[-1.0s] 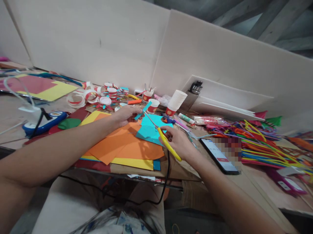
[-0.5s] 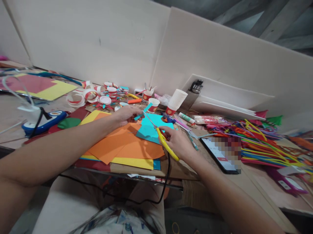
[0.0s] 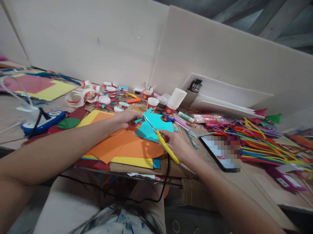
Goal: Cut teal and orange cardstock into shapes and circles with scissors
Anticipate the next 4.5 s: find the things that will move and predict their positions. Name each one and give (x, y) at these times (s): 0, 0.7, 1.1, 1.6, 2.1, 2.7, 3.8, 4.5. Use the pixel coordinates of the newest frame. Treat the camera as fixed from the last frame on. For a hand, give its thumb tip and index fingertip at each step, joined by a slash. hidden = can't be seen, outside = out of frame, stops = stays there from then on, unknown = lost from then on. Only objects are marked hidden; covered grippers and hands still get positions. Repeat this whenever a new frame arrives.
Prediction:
large scissors with yellow and red handles: (158, 135) (161, 140) (163, 143) (153, 147) stops
small teal cardstock piece: (140, 120) (139, 125) (138, 119) (141, 115) (148, 119) (148, 115) (148, 110) (139, 101)
left hand: (144, 117)/(143, 117) (144, 124)/(143, 122) (142, 115)/(142, 116) (146, 112)/(145, 116) (151, 118)/(149, 121) (151, 116)/(146, 117) (148, 111)/(146, 113) (139, 101)/(137, 102)

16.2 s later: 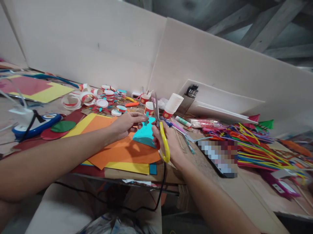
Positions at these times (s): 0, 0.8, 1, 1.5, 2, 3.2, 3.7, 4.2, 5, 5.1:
large scissors with yellow and red handles: (160, 125) (153, 129) (152, 129) (152, 129) (153, 130) (161, 122) (155, 128) stops
small teal cardstock piece: (147, 116) (143, 109) (143, 109) (143, 110) (143, 110) (146, 119) (140, 111) stops
left hand: (149, 119)/(146, 120) (145, 112)/(141, 115) (145, 112)/(140, 115) (145, 113)/(140, 116) (146, 113)/(140, 117) (145, 117)/(144, 118) (138, 110)/(138, 112) stops
right hand: (151, 129)/(153, 128) (146, 133)/(150, 137) (145, 133)/(150, 138) (145, 133)/(150, 138) (145, 133)/(149, 138) (153, 127)/(154, 122) (149, 131)/(156, 138) stops

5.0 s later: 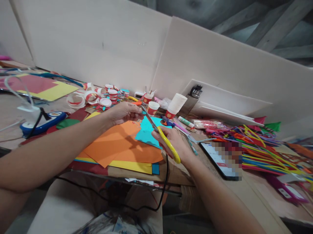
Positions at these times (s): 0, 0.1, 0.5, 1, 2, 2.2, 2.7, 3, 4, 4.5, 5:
large scissors with yellow and red handles: (158, 129) (158, 129) (157, 129) (157, 128) (143, 151) stops
small teal cardstock piece: (144, 112) (144, 112) (144, 113) (144, 112) (144, 117) (146, 124) (150, 133) (151, 129) hidden hidden hidden
left hand: (142, 111)/(143, 113) (143, 111)/(143, 113) (143, 112)/(143, 113) (143, 112)/(142, 114) (146, 116)/(140, 120) (147, 123)/(142, 125) (148, 133)/(145, 135) (150, 128)/(146, 132) (143, 113)/(142, 118) (143, 119)/(141, 122) (144, 124)/(142, 125)
right hand: (152, 133)/(159, 140) (152, 133)/(159, 139) (152, 133)/(157, 139) (152, 132)/(156, 139) (149, 154)/(142, 149) (151, 137)/(150, 138) (151, 134)/(151, 137) (154, 129)/(154, 133) (156, 108)/(156, 109) (158, 128)/(158, 123) (156, 134)/(155, 128)

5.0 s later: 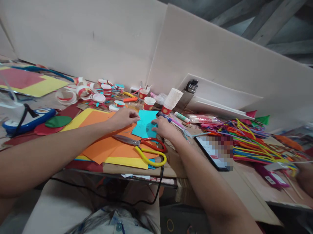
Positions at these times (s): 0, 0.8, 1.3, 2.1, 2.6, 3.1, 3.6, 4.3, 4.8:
small teal cardstock piece: hidden (138, 121) (136, 118) (139, 122) (139, 121) (136, 111) (135, 109) (134, 106) (134, 107)
tiny teal cardstock cutout: hidden hidden (143, 123) (144, 121) (148, 117) (150, 123) (142, 124) (144, 118) (145, 115)
left hand: (139, 119)/(138, 121) (142, 118)/(138, 122) (140, 115)/(137, 118) (143, 120)/(140, 124) (144, 118)/(141, 121) (138, 114)/(137, 115) (139, 113)/(136, 114) (136, 111)/(133, 112) (136, 111)/(133, 113)
right hand: (153, 130)/(152, 124) (146, 117)/(146, 119) (147, 127)/(147, 127) (147, 123)/(146, 120) (149, 119)/(148, 115) (153, 123)/(150, 124) (146, 125)/(142, 126) (143, 120)/(145, 119) (148, 117)/(146, 117)

